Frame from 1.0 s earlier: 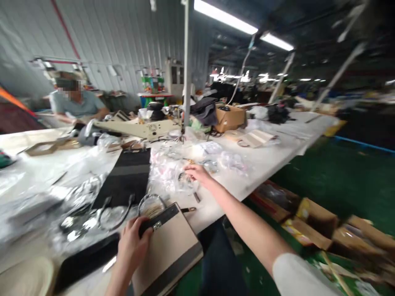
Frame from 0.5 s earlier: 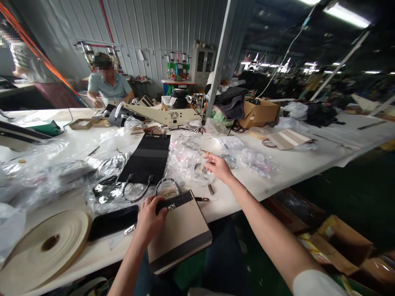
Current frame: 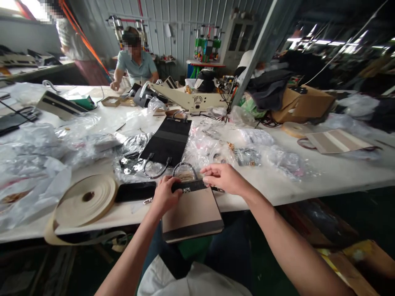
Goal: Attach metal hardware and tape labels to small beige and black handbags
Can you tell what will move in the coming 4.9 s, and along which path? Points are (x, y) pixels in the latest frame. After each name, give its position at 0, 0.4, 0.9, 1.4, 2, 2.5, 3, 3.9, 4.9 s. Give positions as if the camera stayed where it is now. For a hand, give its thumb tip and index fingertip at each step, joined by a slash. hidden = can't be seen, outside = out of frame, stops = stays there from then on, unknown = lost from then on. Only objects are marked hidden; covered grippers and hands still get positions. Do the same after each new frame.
beige handbag with dark trim: (191, 210) (190, 213) (189, 213) (188, 213) (185, 212) (184, 214) stops
small metal fitting: (203, 173) (197, 189) (197, 194) (182, 193) (177, 193) (166, 192) stops
left hand: (178, 191)/(180, 184) (179, 192)/(180, 185) (179, 193)/(180, 185) (179, 192)/(180, 184) (163, 194)/(167, 184) (164, 194)/(169, 185) (164, 194)/(169, 187) (164, 194)/(169, 189) (164, 195)/(169, 191)
right hand: (205, 178)/(202, 173) (200, 194)/(195, 190) (200, 196)/(197, 196) (187, 194)/(184, 194) (177, 196)/(173, 191) (169, 196)/(167, 196) (168, 195)/(166, 197) (168, 193)/(165, 192) (168, 197)/(166, 194)

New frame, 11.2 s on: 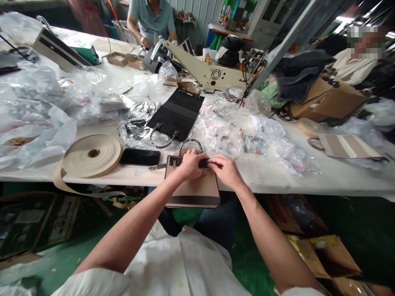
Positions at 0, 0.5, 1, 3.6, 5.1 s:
left hand: (205, 173)/(208, 159) (205, 172)/(208, 159) (206, 173)/(208, 159) (213, 163)/(215, 157) (205, 167)/(207, 160)
right hand: (208, 164)/(206, 163) (209, 165)/(205, 162) (210, 167)/(207, 166) (208, 163)/(208, 167) (257, 142)/(248, 153)

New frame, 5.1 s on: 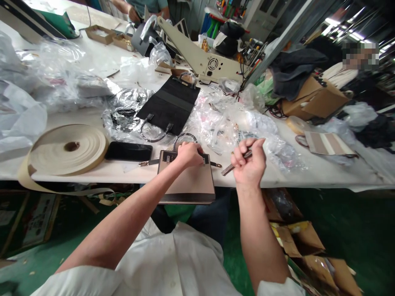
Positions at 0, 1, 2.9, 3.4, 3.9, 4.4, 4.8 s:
dark metal pliers: (239, 160) (226, 155) (214, 145) (216, 155) (219, 152) (238, 156) hidden
left hand: (200, 163)/(202, 155) (199, 160)/(202, 157) (200, 161)/(202, 157) (199, 160)/(202, 156) (199, 161)/(202, 156) (200, 164)/(201, 156) (141, 188)/(140, 184)
right hand: (261, 138)/(249, 150) (230, 129)/(226, 153) (209, 118)/(211, 139) (220, 133)/(215, 154) (224, 131)/(221, 152) (225, 148)/(228, 154) unknown

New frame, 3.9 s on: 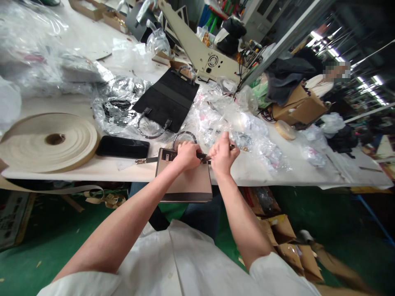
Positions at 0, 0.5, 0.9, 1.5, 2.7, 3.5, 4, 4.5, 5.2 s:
dark metal pliers: (220, 153) (235, 156) hidden hidden (235, 163) stops
beige tape strip on a roll: (26, 187) (26, 187) (26, 187) (26, 187) outside (101, 242) (82, 249) (119, 199) (55, 215)
left hand: (198, 161)/(200, 156) (199, 163)/(200, 155) (140, 189)/(140, 185) (63, 206)/(44, 209) unknown
right hand: (228, 133)/(222, 153) (222, 148)/(225, 154) unknown

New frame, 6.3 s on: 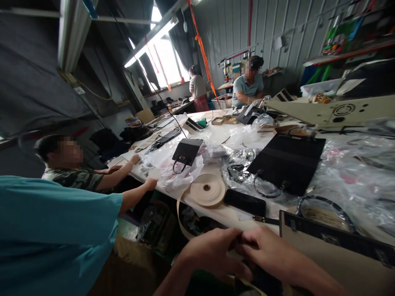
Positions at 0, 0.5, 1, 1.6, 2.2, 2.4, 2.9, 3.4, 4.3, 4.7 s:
beige tape strip on a roll: (238, 259) (252, 253) (261, 242) (274, 237) (312, 258) (323, 241) (328, 237) (329, 237) (291, 210) (296, 228)
left hand: (249, 283)/(241, 250) (251, 263)/(243, 265) (258, 248)/(251, 256) (284, 252)/(278, 257) (313, 257)/(291, 265) (319, 236)/(303, 243) (317, 228)/(306, 232) (317, 228)/(307, 228) (300, 216)/(279, 226) (299, 233)/(289, 247)
right hand: (241, 252)/(251, 266) (264, 254)/(265, 260) (260, 242)/(260, 253) (256, 248)/(266, 253) (318, 253)/(320, 263) (340, 243)/(339, 251) (344, 237)/(341, 243) (342, 235)/(346, 231) (333, 240)/(321, 234) (333, 237)/(321, 224)

